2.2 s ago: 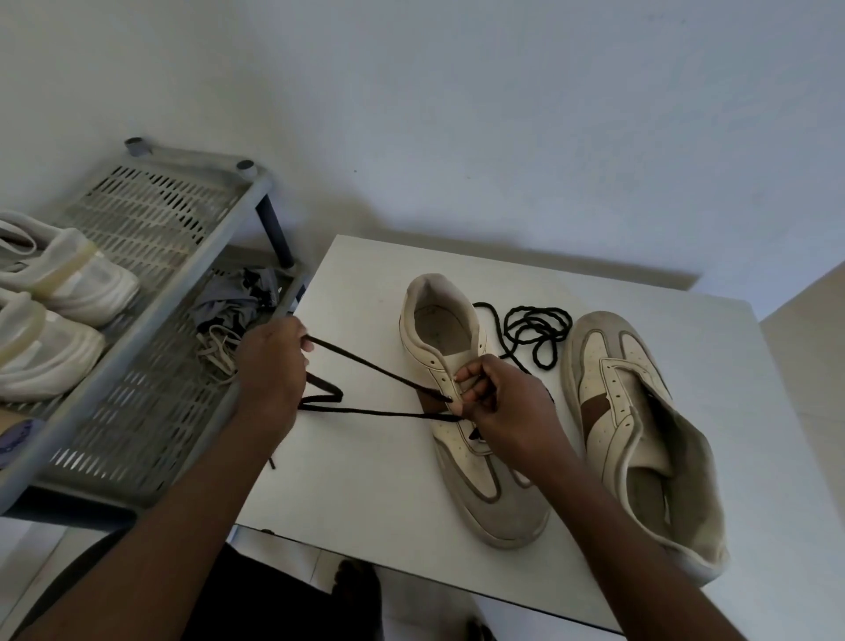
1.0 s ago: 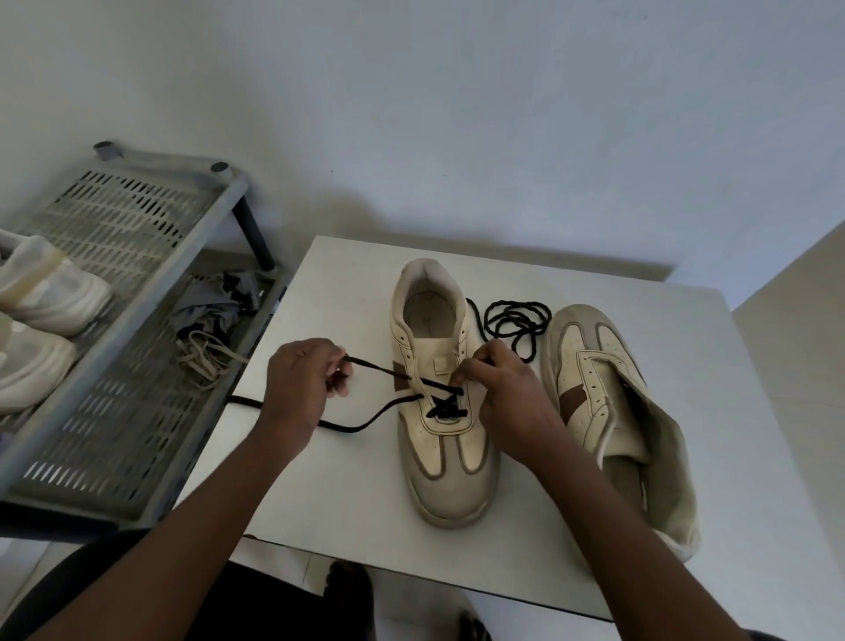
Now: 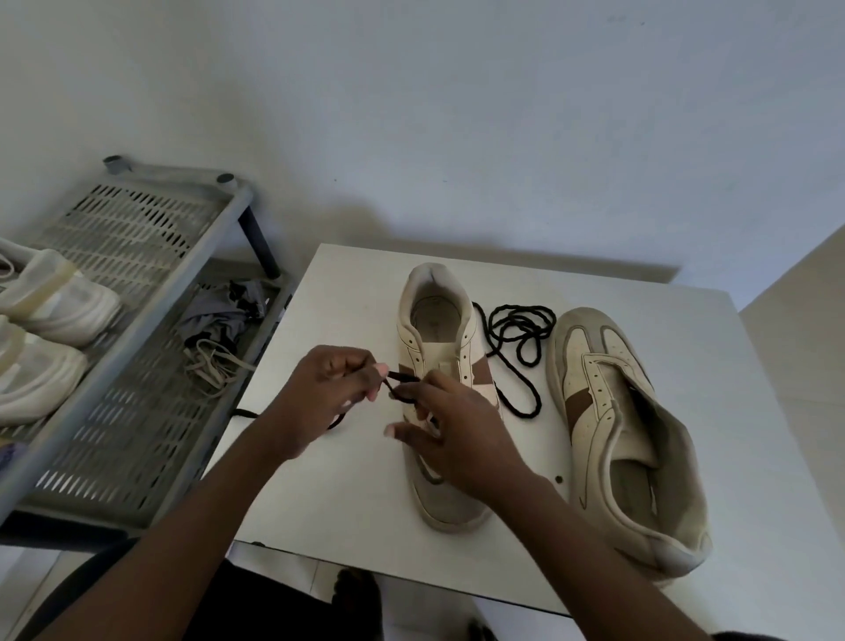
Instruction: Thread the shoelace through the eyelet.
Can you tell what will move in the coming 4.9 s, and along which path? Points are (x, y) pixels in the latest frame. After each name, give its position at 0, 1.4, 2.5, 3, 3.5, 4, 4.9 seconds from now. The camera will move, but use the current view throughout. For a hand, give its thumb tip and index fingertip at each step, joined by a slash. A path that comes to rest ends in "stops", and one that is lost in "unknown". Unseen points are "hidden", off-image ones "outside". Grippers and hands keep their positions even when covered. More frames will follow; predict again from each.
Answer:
beige sneaker with brown stripe: (442, 370) (442, 370) (442, 370) (442, 370) (478, 413) (486, 426) (489, 429)
black shoelace: (403, 383) (458, 384) (502, 397) (512, 393) (477, 406) (498, 413) (499, 414)
left hand: (392, 365)/(373, 399) (391, 364)/(368, 387) (408, 324)/(421, 341) (421, 325)/(445, 337) (477, 344)/(468, 373) (474, 365)/(474, 373) (470, 379)/(471, 369)
right hand: (384, 426)/(389, 390) (505, 334)/(483, 329) (405, 384)/(392, 386) (422, 372)/(407, 380) (465, 364)/(485, 356) (500, 376)/(497, 372) (497, 377)/(494, 372)

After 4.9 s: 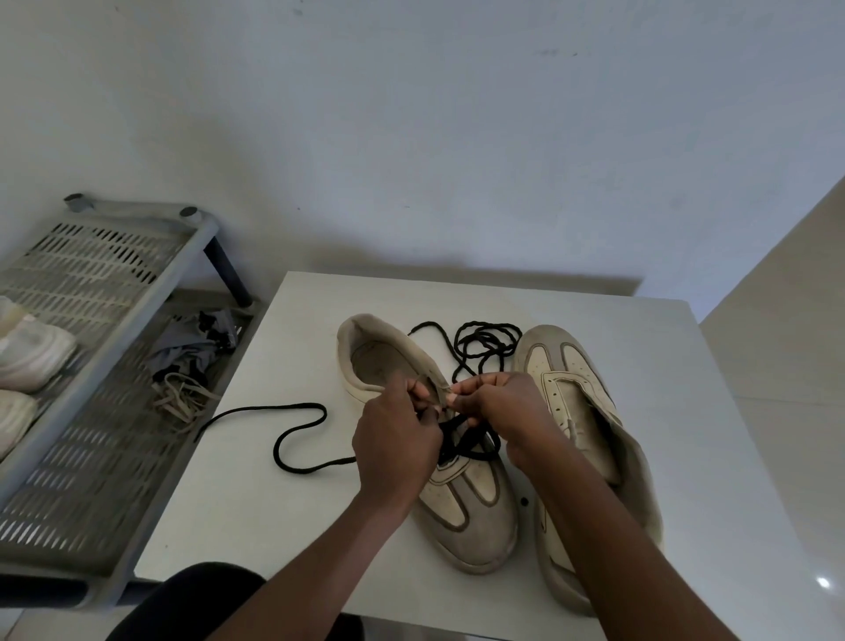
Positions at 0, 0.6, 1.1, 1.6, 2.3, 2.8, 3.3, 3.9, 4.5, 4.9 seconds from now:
beige sneaker with brown stripe: (446, 456) (443, 458) (440, 454) (443, 435) (412, 453) (394, 445) (389, 452) (388, 466) (389, 473) (390, 476)
black shoelace: (458, 439) (458, 440) (452, 443) (457, 408) (435, 444) (411, 431) (411, 440) (408, 461) (406, 461) (405, 475)
left hand: (428, 405)/(426, 395) (425, 407)/(424, 401) (429, 406)/(432, 402) (436, 402)/(428, 385) (425, 413)/(397, 417) (406, 469)/(400, 426) (377, 476)/(390, 443) (382, 489)/(397, 458) (383, 498)/(391, 458) (375, 488)/(396, 449)
right hand: (455, 401)/(451, 397) (452, 400)/(445, 400) (452, 409)/(445, 388) (524, 353)/(519, 331) (440, 390)/(445, 396) (424, 386)/(432, 340) (470, 353)/(456, 350) (408, 412)/(406, 417) (523, 332)/(522, 325) (403, 438)/(402, 430)

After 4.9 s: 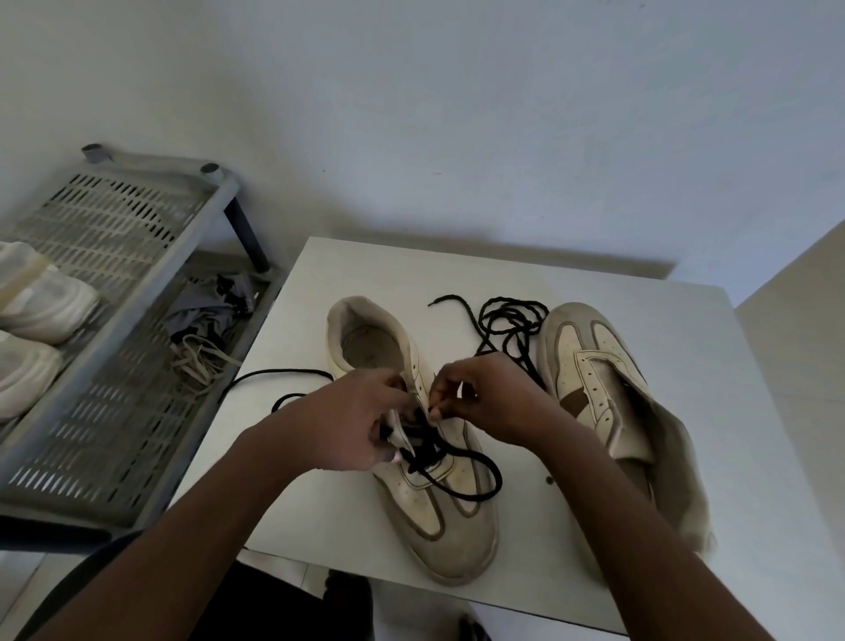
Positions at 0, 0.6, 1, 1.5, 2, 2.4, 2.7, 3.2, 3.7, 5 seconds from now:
black shoelace: (433, 447) (427, 436) (426, 436) (425, 428) (428, 429) (432, 422) (419, 436) (414, 429) (402, 423) (328, 395)
left hand: (404, 458)/(425, 420) (386, 451)/(395, 435) (387, 449)/(398, 433) (402, 457)/(403, 432) (389, 441)/(396, 418) (389, 443)/(401, 416) (376, 427)/(403, 420) (356, 408)/(358, 396) (340, 341)/(322, 376) (294, 298)/(308, 292)
right hand: (432, 410)/(431, 402) (466, 347)/(478, 302) (446, 379)/(451, 381) (466, 343)/(499, 289) (444, 392)/(447, 393) (450, 381)/(466, 391) (465, 405)/(478, 410) (465, 373)/(451, 344) (380, 373)/(370, 354) (340, 410)/(324, 408)

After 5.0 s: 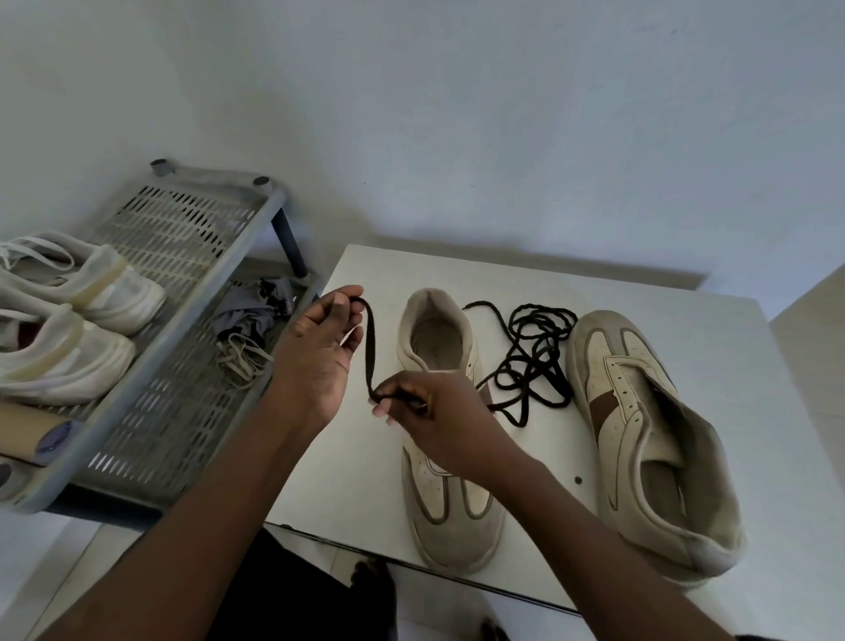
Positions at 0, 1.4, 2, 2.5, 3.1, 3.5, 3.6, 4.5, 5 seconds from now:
beige sneaker with brown stripe: (446, 436) (456, 433) (458, 436) (457, 436) (458, 437) (457, 435) (456, 434) (456, 435) (466, 423)
black shoelace: (375, 386) (479, 414) (485, 416) (486, 414) (481, 417) (482, 420) (481, 420) (478, 421) (484, 405)
left hand: (346, 298)/(360, 292) (450, 383)/(457, 382) (453, 387)/(455, 385) (451, 404)/(454, 396) (448, 397)/(450, 393) (459, 380)/(461, 378) (461, 382)/(462, 378) (463, 380)/(468, 376) (466, 375)/(454, 384)
right hand: (385, 400)/(370, 398) (484, 376)/(484, 382) (484, 376)/(485, 381) (481, 376)/(484, 381) (459, 378)/(480, 393) (492, 387)/(488, 394) (493, 389)/(488, 393) (479, 391)/(483, 394) (528, 356)/(518, 372)

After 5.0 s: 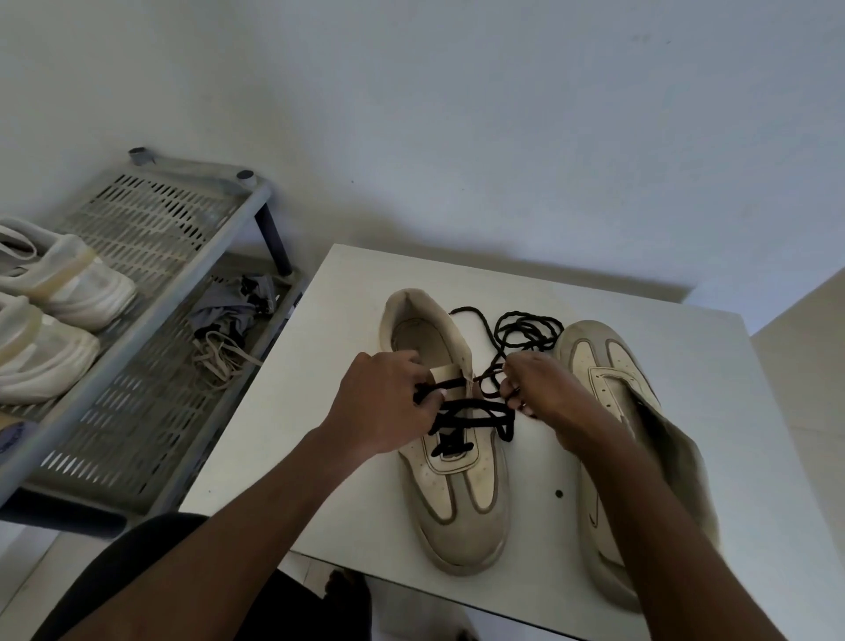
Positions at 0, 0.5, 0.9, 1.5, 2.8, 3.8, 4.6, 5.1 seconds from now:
black shoelace: (465, 415) (472, 408) (464, 420) (457, 402) (441, 421) (460, 399) (435, 400) (432, 397)
left hand: (448, 384)/(436, 392) (460, 403)/(427, 402) (456, 406)/(428, 405) (438, 416)/(416, 415) (398, 400)/(415, 397) (462, 378)/(488, 343) (383, 323)/(359, 263) (414, 329)/(440, 316)
right hand: (512, 366)/(501, 382) (636, 306)/(606, 322) (456, 369)/(474, 390) (495, 346)/(502, 378) (450, 368)/(460, 391) (488, 305)/(502, 331) (451, 328)/(446, 347) (461, 332)/(453, 296)

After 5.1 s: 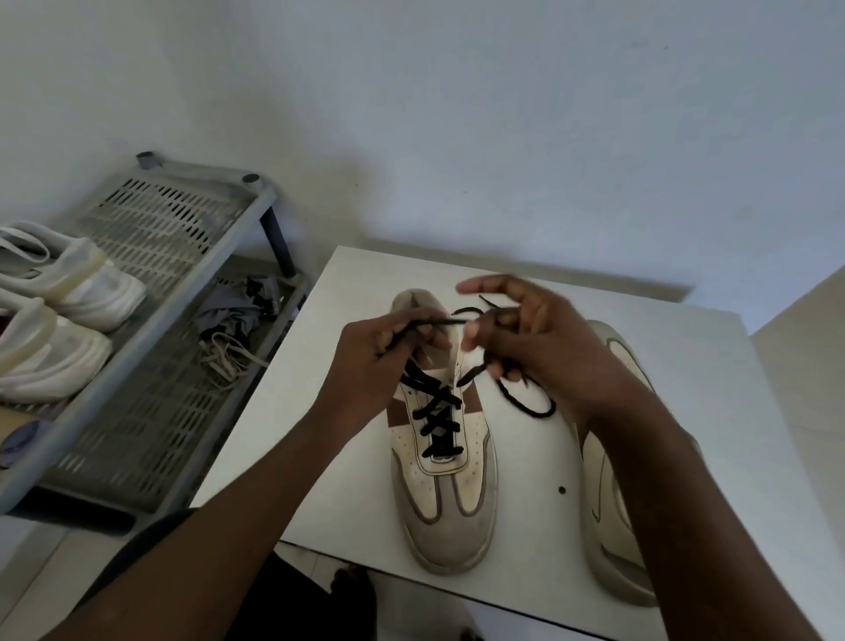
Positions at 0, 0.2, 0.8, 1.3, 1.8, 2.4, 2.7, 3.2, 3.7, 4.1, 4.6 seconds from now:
black shoelace: (438, 394) (439, 392) (438, 396) (439, 396) (444, 396) (444, 408) (432, 413) (425, 414) (428, 421) (434, 411) (429, 406)
left hand: (420, 328)/(445, 315) (425, 330)/(445, 335) (429, 342)/(445, 372) (383, 359)/(394, 341) (390, 385)/(396, 374) (386, 364)/(415, 345) (393, 393)/(417, 371) (393, 389)/(409, 370) (399, 395)/(398, 376) (393, 393)/(392, 394) (371, 377)/(372, 374)
right hand: (466, 330)/(459, 295) (540, 266)/(535, 249) (448, 326)/(432, 322) (676, 223)/(647, 219) (504, 281)/(493, 297) (463, 337)/(464, 345) (436, 370)/(434, 374) (430, 388)/(417, 387) (417, 388)/(412, 394) (440, 359)/(417, 343) (466, 372)/(442, 374)

